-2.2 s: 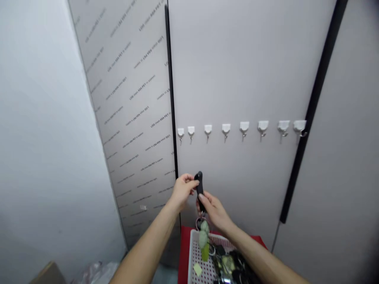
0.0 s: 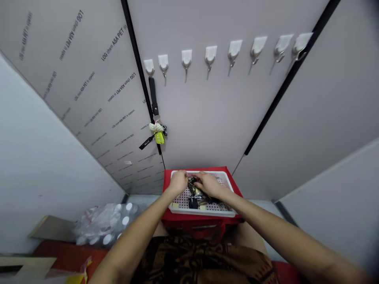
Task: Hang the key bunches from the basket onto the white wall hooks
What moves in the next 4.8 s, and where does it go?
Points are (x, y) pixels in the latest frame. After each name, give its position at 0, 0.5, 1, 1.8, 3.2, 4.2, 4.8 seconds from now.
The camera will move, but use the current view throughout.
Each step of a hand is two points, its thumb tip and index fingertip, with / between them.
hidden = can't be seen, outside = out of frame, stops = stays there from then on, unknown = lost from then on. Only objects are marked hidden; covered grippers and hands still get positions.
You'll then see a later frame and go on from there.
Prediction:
key bunch with brass padlock: (193, 185) (189, 155) (163, 90) (167, 100) stops
black-headed keys with metal clip: (194, 202) (194, 202) (194, 202) (194, 202) (189, 177) (188, 101) (186, 98)
left hand: (187, 179)/(190, 180) (185, 143)/(185, 142) (157, 73)/(157, 71) (187, 159)/(190, 157) (191, 170)/(191, 166) (183, 89)/(186, 81) (204, 193)/(206, 188)
right hand: (196, 184)/(191, 178) (189, 146)/(190, 152) (164, 73)/(166, 85) (196, 157)/(194, 160) (191, 175)/(186, 173) (189, 80)/(187, 89) (212, 185)/(208, 182)

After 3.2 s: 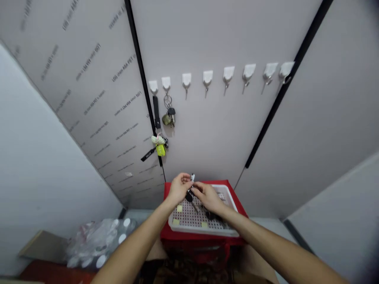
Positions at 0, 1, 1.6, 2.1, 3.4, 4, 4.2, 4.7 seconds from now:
black-headed keys with metal clip: (190, 192) (188, 117) stops
small bunch of black-headed keys: hidden hidden (208, 205) (200, 194) (204, 108) stops
left hand: (192, 184)/(191, 180) (184, 108)/(186, 101) (205, 210)/(207, 203) (202, 195)/(200, 191) (203, 115)/(203, 104) (209, 204)/(215, 196) (207, 205)/(210, 196) (200, 199)/(204, 200)
right hand: (192, 190)/(187, 187) (189, 100)/(187, 108) (213, 201)/(209, 197) (205, 196)/(198, 189) (210, 93)/(209, 92) (218, 202)/(213, 196) (215, 204)/(209, 198) (209, 201)/(205, 200)

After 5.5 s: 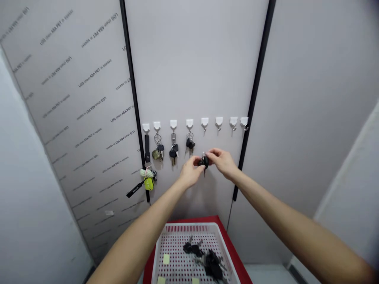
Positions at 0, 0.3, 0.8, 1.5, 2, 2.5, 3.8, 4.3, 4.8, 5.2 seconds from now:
black keys with oval fob: (204, 161) (204, 140) stops
ring of round black-headed keys: (192, 248) (192, 248) (192, 248) (197, 252) (192, 215) (205, 228) (220, 149) (219, 138) stops
large bunch of black-headed keys: hidden hidden hidden hidden hidden (205, 261) (205, 261) (205, 261) (206, 256) (204, 248)
left hand: (203, 167)/(203, 161) (205, 150)/(202, 139) (206, 169)/(204, 159) (193, 249)/(194, 247) (191, 201)/(189, 204) (197, 196)/(197, 196) (217, 160)/(217, 151) (212, 169)/(214, 163) (202, 260)/(205, 250) (198, 241)/(200, 245)
right hand: (206, 155)/(207, 158) (207, 131)/(208, 134) (211, 139)/(209, 137) (206, 260)/(201, 256) (193, 224)/(190, 223) (200, 211)/(198, 215) (223, 143)/(222, 145) (224, 133)/(222, 134) (212, 252)/(208, 248) (210, 248)/(204, 242)

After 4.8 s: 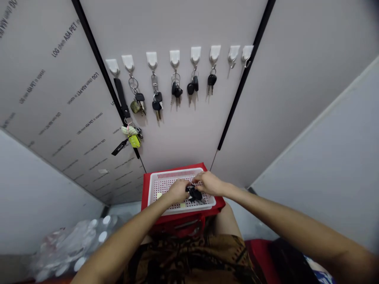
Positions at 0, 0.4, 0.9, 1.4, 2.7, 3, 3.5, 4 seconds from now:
large bunch of black-headed keys: (191, 189) (189, 184) (191, 159) (233, 78) (228, 78) stops
bunch of chunky black keys: (198, 196) (198, 196) (198, 196) (198, 196) (193, 190) (194, 182) (240, 83) (248, 67)
left hand: (188, 192)/(191, 186) (185, 181)/(187, 183) (192, 153)/(192, 152) (217, 105)/(220, 94) (186, 188)/(190, 184) (189, 177)/(190, 178) (223, 115)/(226, 101) (210, 116)/(212, 107)
right hand: (196, 186)/(193, 184) (195, 184)/(190, 181) (194, 154)/(192, 157) (237, 68)/(234, 77) (191, 187)/(195, 187) (193, 177)/(192, 179) (241, 78)/(235, 85) (254, 59)/(248, 67)

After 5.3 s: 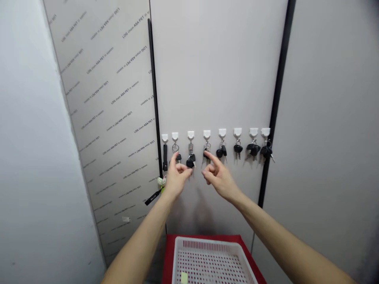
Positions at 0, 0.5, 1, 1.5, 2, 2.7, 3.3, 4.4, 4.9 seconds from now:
key bunch with black strap and lime-green tag: (162, 182) (168, 183) (171, 201) (192, 274) (193, 265) stops
key bunch with brass padlock: (178, 158) (174, 159) (184, 184) (215, 263) (204, 268) (204, 268) hidden hidden hidden
black-headed keys with metal clip: (191, 159) (191, 159) (191, 159) (191, 159) (191, 159) (196, 150) (222, 264) stops
small bunch of black-headed keys: (207, 153) (207, 153) (207, 153) (207, 153) (208, 153) (201, 155) (237, 252) stops
black keys with oval fob: (221, 151) (221, 151) (221, 151) (221, 151) (221, 151) (221, 151) (221, 151) (222, 140) (227, 129)
ring of round black-headed keys: (238, 149) (238, 149) (238, 149) (238, 149) (238, 149) (238, 149) (238, 149) (266, 150) (268, 150)
left hand: (188, 169)/(175, 153) (168, 155)/(171, 156) (177, 164)/(180, 166) (195, 231)/(197, 238) (197, 178)/(190, 168) (194, 148)/(196, 148) (219, 222)/(221, 219) (228, 144)/(226, 144) (230, 132)/(229, 139)
right hand: (204, 172)/(204, 153) (175, 157)/(175, 155) (182, 178)/(177, 180) (217, 259)/(209, 263) (206, 156)/(209, 150) (203, 150)/(199, 152) (227, 207)/(222, 207) (260, 150)/(261, 145) (261, 147)/(255, 150)

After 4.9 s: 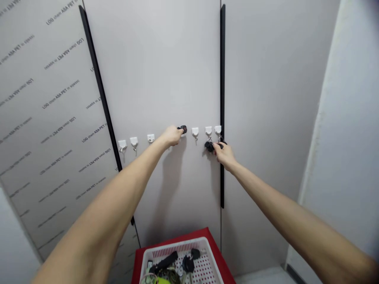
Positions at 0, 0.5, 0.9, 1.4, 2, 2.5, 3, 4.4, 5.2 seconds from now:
black keys with oval fob: (182, 129) (181, 119) (192, 147) (193, 171) (184, 200) (186, 215) hidden hidden hidden
ring of round black-headed keys: (220, 146) (221, 136) (222, 127) (224, 114) (222, 155) (233, 123) hidden hidden hidden
large bunch of black-headed keys: (210, 147) (212, 146) (215, 145) (211, 125) (214, 162) (226, 119) hidden hidden hidden
bunch of chunky black keys: (219, 147) (219, 147) (219, 147) (219, 147) (219, 147) (223, 136) (197, 264) hidden hidden
left hand: (183, 133)/(182, 140) (179, 123)/(184, 128) (189, 149)/(191, 156) (189, 175)/(191, 180) (183, 200)/(183, 207) (183, 216)/(183, 225) (190, 281)/(190, 282) (172, 194)/(178, 215) (181, 278)/(186, 259)

